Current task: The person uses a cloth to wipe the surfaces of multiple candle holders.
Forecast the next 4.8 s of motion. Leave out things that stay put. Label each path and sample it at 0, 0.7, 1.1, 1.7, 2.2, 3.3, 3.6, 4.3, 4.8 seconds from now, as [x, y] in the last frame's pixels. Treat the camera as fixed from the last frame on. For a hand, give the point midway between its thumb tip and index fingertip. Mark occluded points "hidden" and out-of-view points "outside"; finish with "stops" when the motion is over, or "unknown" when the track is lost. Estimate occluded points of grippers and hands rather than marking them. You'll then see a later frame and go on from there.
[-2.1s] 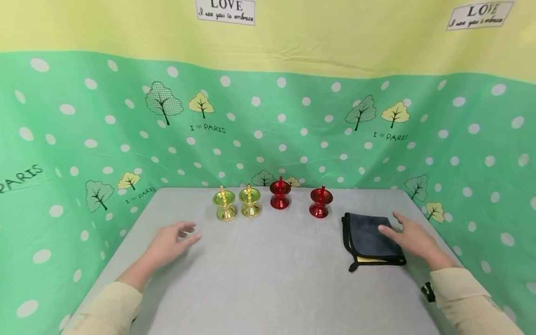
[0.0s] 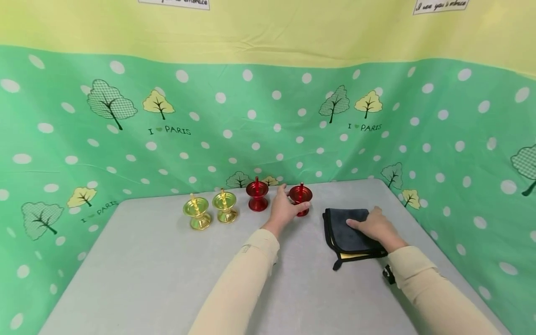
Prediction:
red metallic candle holder: [301, 200] [299, 204] [274, 221] [234, 233] [219, 242] [228, 251] [226, 250] [229, 243] [200, 237]
dark gray cleaning cloth: [353, 233] [350, 230] [329, 224] [287, 228] [248, 233] [263, 234] [265, 243] stops
left hand: [294, 193] [296, 194] [277, 206] [242, 224] [231, 249] [241, 255] [239, 254] [243, 245] [209, 228]
right hand: [363, 216] [354, 217] [332, 213] [291, 219] [252, 257] [240, 256] [240, 257] [245, 248] unknown

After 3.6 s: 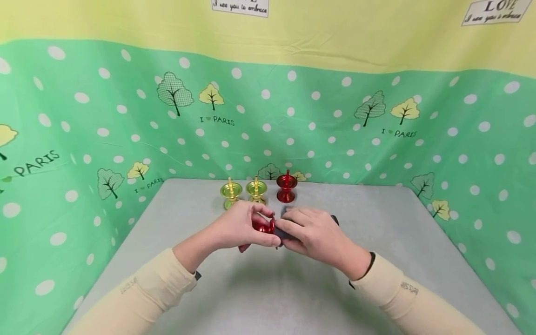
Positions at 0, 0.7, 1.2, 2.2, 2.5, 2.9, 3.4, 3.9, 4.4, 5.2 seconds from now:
red metallic candle holder: [263, 227] [265, 222] [240, 215] [271, 236] [284, 222] [284, 220] [284, 223] [282, 223] stops
dark gray cleaning cloth: [298, 225] [297, 224] [297, 226] [296, 229] [304, 215] [307, 216] [309, 222] [302, 220] [308, 231] [298, 221]
left hand: [275, 231] [278, 225] [248, 207] [273, 223] [280, 214] [284, 222] [281, 224] [284, 227] [278, 227] [285, 227]

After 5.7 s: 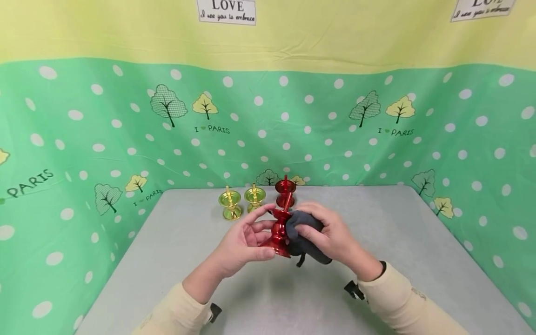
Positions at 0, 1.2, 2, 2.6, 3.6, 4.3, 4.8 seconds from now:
red metallic candle holder: [279, 231] [270, 211] [281, 217] [278, 214] [281, 216] [276, 214] [278, 212]
dark gray cleaning cloth: [306, 234] [291, 215] [303, 198] [305, 199] [304, 209] [296, 208] [300, 203]
left hand: [275, 228] [270, 215] [273, 212] [271, 212] [273, 213] [268, 209] [266, 205]
right hand: [291, 224] [284, 220] [298, 201] [297, 202] [300, 205] [295, 205] [295, 200]

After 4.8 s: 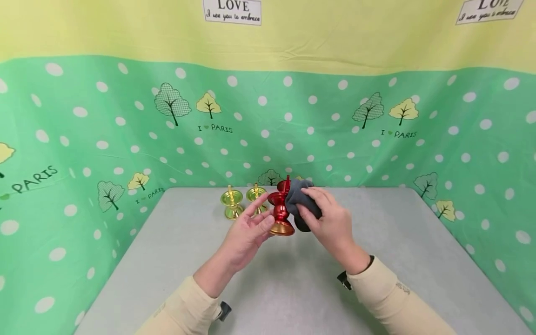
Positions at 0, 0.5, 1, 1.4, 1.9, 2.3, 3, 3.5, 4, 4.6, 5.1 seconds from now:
dark gray cleaning cloth: [302, 203] [299, 201] [298, 202] [299, 199] [295, 205] [300, 201] [301, 209] [306, 205] [299, 208] [297, 213] [305, 227]
right hand: [298, 200] [292, 204] [291, 206] [293, 202] [291, 206] [296, 203] [298, 206] [299, 205] [297, 207] [290, 218] [295, 226]

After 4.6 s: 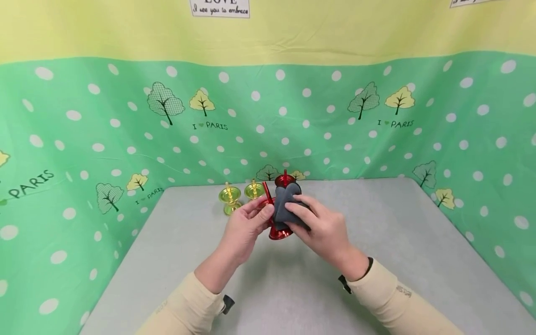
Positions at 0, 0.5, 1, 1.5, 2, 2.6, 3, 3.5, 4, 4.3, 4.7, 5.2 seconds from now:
red metallic candle holder: [274, 217] [272, 213] [270, 216] [269, 216] [266, 217] [265, 216] [265, 217] [266, 214] [262, 211] [265, 211] [266, 211] [268, 208]
dark gray cleaning cloth: [291, 207] [301, 222] [300, 226] [293, 232] [291, 227] [288, 231] [286, 235] [285, 234] [290, 231] [287, 230] [285, 232] [288, 224]
right hand: [284, 213] [291, 220] [290, 223] [284, 237] [281, 234] [281, 232] [280, 236] [275, 237] [279, 229] [278, 233] [278, 235] [279, 229]

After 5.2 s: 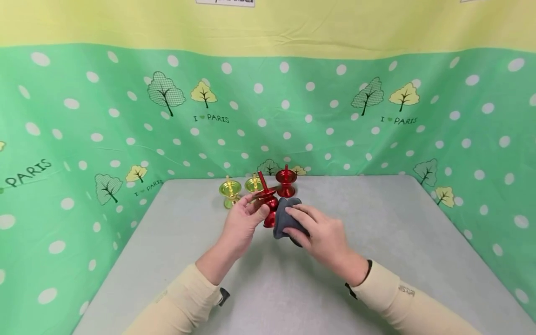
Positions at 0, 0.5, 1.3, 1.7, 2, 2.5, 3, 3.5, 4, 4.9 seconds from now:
dark gray cleaning cloth: [290, 220] [290, 225] [285, 221] [284, 223] [290, 221] [287, 218] [289, 214] [297, 222] [303, 224] [304, 228]
left hand: [262, 196] [261, 196] [262, 194] [263, 197] [261, 197] [266, 195] [265, 193] [269, 199] [271, 201] [273, 201]
right hand: [281, 225] [281, 225] [280, 225] [277, 225] [282, 223] [281, 220] [282, 219] [287, 222] [290, 223] [292, 226]

